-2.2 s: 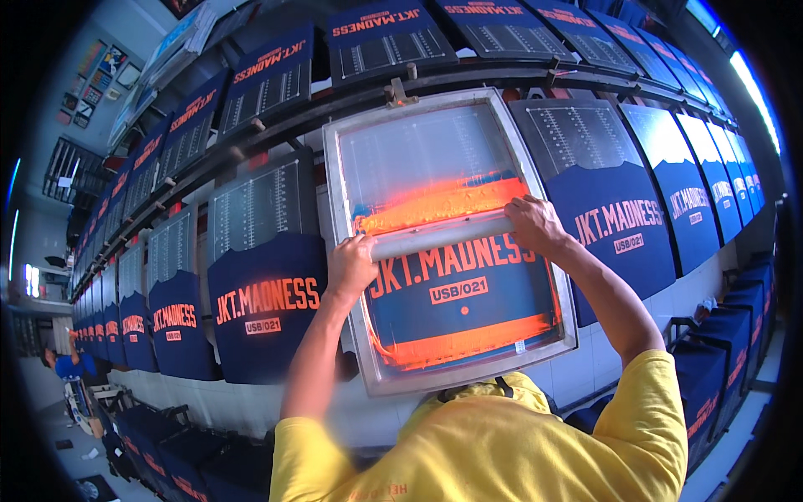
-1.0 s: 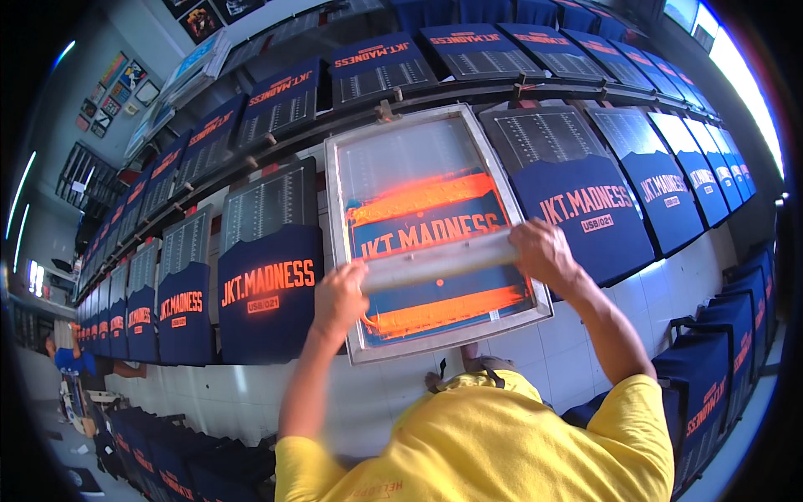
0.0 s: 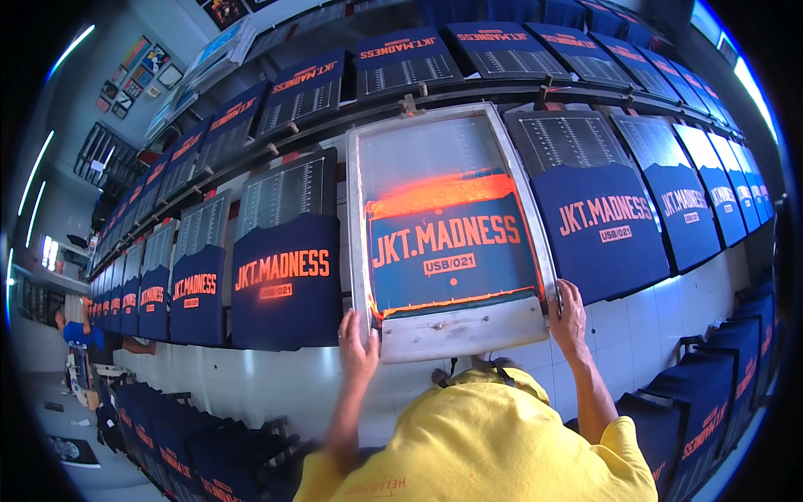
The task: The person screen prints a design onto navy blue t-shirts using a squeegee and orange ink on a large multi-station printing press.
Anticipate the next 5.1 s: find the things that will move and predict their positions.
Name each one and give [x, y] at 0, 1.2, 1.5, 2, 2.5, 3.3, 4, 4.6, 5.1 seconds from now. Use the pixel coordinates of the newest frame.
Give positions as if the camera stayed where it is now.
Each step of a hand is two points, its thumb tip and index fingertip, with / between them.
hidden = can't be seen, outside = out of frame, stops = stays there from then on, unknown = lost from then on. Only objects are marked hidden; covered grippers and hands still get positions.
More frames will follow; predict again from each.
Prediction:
metal screen printing frame: [448, 226] [441, 215] [442, 221] [474, 209] [576, 203] [583, 208] [574, 198] stops
squeegee with metal handle: [462, 333] [455, 336] [457, 332] [499, 331] [609, 308] [612, 306] [605, 297] [600, 298] [607, 295]
left hand: [377, 335]/[363, 316] [345, 314]/[351, 319] [344, 308]/[351, 312] [372, 313]/[380, 314] [519, 297]/[515, 296] [528, 294]/[523, 297] [519, 283]/[516, 288] [511, 287]/[509, 289] [527, 282]/[521, 290]
right hand: [550, 301]/[556, 285] [548, 272]/[546, 270] [548, 269]/[546, 266] [585, 263]/[583, 256] [667, 253]/[664, 248] [666, 253]/[663, 248] [659, 243]/[656, 239] stops

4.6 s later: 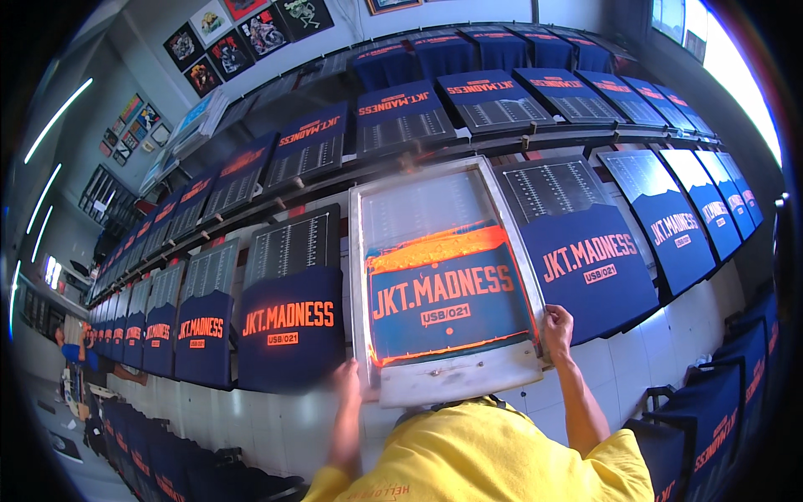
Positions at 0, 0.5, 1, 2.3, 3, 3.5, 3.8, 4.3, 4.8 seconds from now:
squeegee with metal handle: [459, 375] [462, 374] [461, 375] [462, 375] [453, 364] [456, 315] [446, 259] [442, 253] [452, 288]
left hand: [353, 359]/[357, 361] [360, 357]/[358, 363] [359, 353]/[358, 363] [358, 358]/[358, 362] [444, 403]/[452, 402] [462, 388]/[474, 402] [462, 390]/[468, 406] [460, 393]/[464, 412] [461, 392]/[461, 413]
right hand: [547, 314]/[545, 307] [550, 310]/[547, 305] [550, 308]/[548, 304] [551, 313]/[550, 308] [492, 375]/[484, 357] [487, 316]/[487, 303] [474, 264]/[472, 249] [470, 250]/[465, 240] [480, 289]/[478, 280]

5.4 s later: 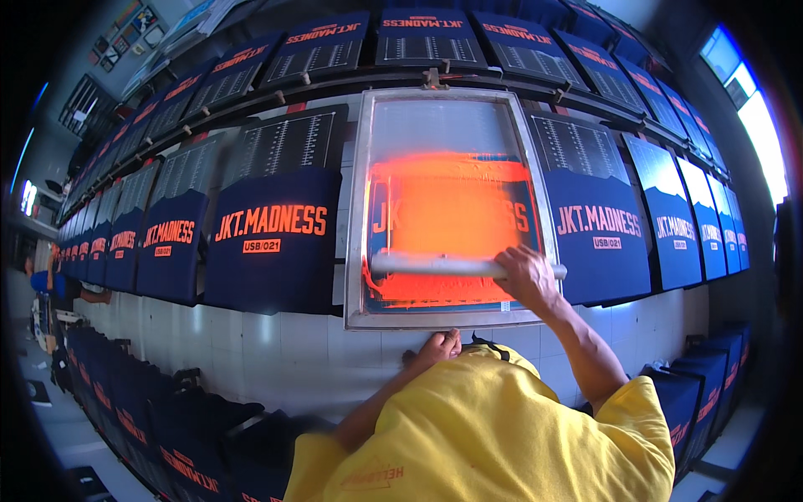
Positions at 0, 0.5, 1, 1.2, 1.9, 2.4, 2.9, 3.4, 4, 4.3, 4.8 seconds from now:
squeegee with metal handle: [464, 266] [448, 181] [447, 241] [451, 281] [454, 303] [449, 295] [448, 295] [449, 295] [447, 296] [440, 240] [437, 182]
left hand: [456, 328]/[453, 348] [459, 329]/[458, 349] [459, 331]/[458, 351] [459, 330]/[454, 349] [456, 325]/[451, 341] [458, 322]/[452, 341] [441, 334]/[437, 339] [378, 304]/[382, 289] [374, 299]/[381, 287] [377, 237]/[381, 231] [368, 183]/[380, 177]
right hand: [498, 277]/[502, 265] [471, 191]/[474, 180] [477, 249]/[479, 239] [484, 286]/[484, 277] [491, 313]/[491, 299] [484, 305]/[483, 290] [483, 302]/[481, 292] [511, 298]/[505, 282] [515, 304]/[512, 292] [510, 248]/[509, 242] [502, 189]/[500, 183]

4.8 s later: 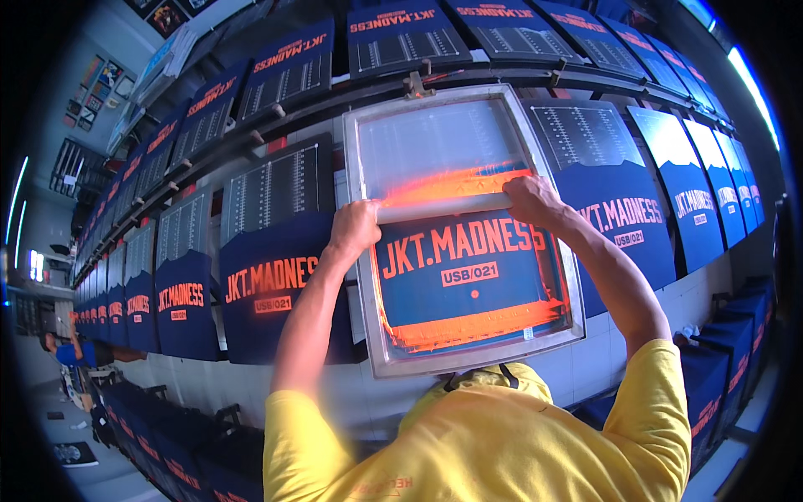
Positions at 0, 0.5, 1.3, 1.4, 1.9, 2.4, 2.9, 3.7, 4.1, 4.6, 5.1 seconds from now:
squeegee with metal handle: [442, 208] [458, 201] [479, 340] [480, 338] [486, 339] [473, 250] [461, 209] [478, 306] [479, 342] stops
left hand: [368, 222]/[379, 212] [372, 216]/[381, 207] [402, 351]/[413, 337] [404, 348]/[413, 334] [409, 355]/[420, 339] [398, 267]/[407, 254] [385, 220]/[397, 210] [398, 321]/[410, 305] [408, 365]/[418, 344] [415, 373]/[403, 345] [356, 331]/[356, 328]
right hand: [514, 203]/[510, 197] [542, 198]/[537, 190] [554, 335]/[550, 323] [552, 333]/[548, 321] [557, 330]/[556, 321] [543, 243]/[541, 236] [533, 197]/[531, 191] [556, 305]/[556, 295] [542, 352]/[544, 329] [556, 329]/[566, 306] [573, 293]/[571, 286]

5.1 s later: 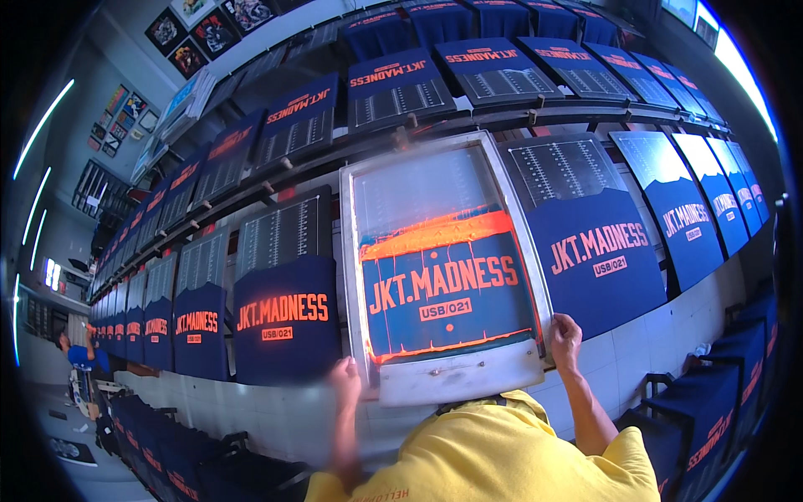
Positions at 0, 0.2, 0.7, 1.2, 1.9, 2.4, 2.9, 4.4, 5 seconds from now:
metal screen printing frame: [440, 261] [441, 261] [439, 262] [438, 261] [556, 242] [580, 243] [580, 232] stops
squeegee with metal handle: [459, 375] [458, 375] [458, 375] [456, 369] [583, 351] [605, 343] [604, 329] stops
left hand: [350, 360]/[350, 358] [349, 356]/[348, 361] [347, 351]/[350, 364] [345, 349]/[349, 355] [477, 344]/[474, 345] [509, 344]/[505, 347] [511, 326]/[507, 330] [516, 319]/[511, 327] [516, 315]/[510, 325]
right hand: [555, 323]/[552, 316] [552, 317]/[549, 314] [551, 312]/[548, 307] [548, 307]/[548, 301] [651, 286]/[648, 281] [660, 282]/[657, 276] [658, 272]/[655, 267] [654, 267]/[650, 263] [656, 265]/[653, 260]

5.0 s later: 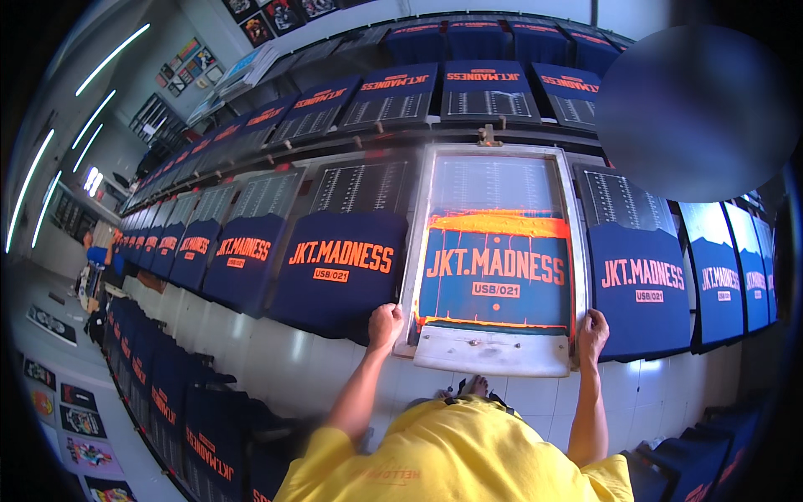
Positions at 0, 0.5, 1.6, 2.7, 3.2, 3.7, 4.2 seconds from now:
squeegee with metal handle: [492, 351] [490, 350] [505, 263] [493, 246] [505, 318] [510, 239] [503, 311]
left hand: [399, 305]/[395, 314] [399, 323]/[403, 328] [487, 368]/[489, 382] [486, 369]/[485, 386] [486, 366]/[481, 387] [483, 371]/[478, 388] [483, 373]/[478, 389]
right hand: [590, 315]/[589, 310] [550, 340]/[554, 325] [522, 274]/[524, 260] [509, 250]/[508, 241] [525, 323]/[525, 313] [527, 248]/[527, 235] [521, 323]/[520, 311]

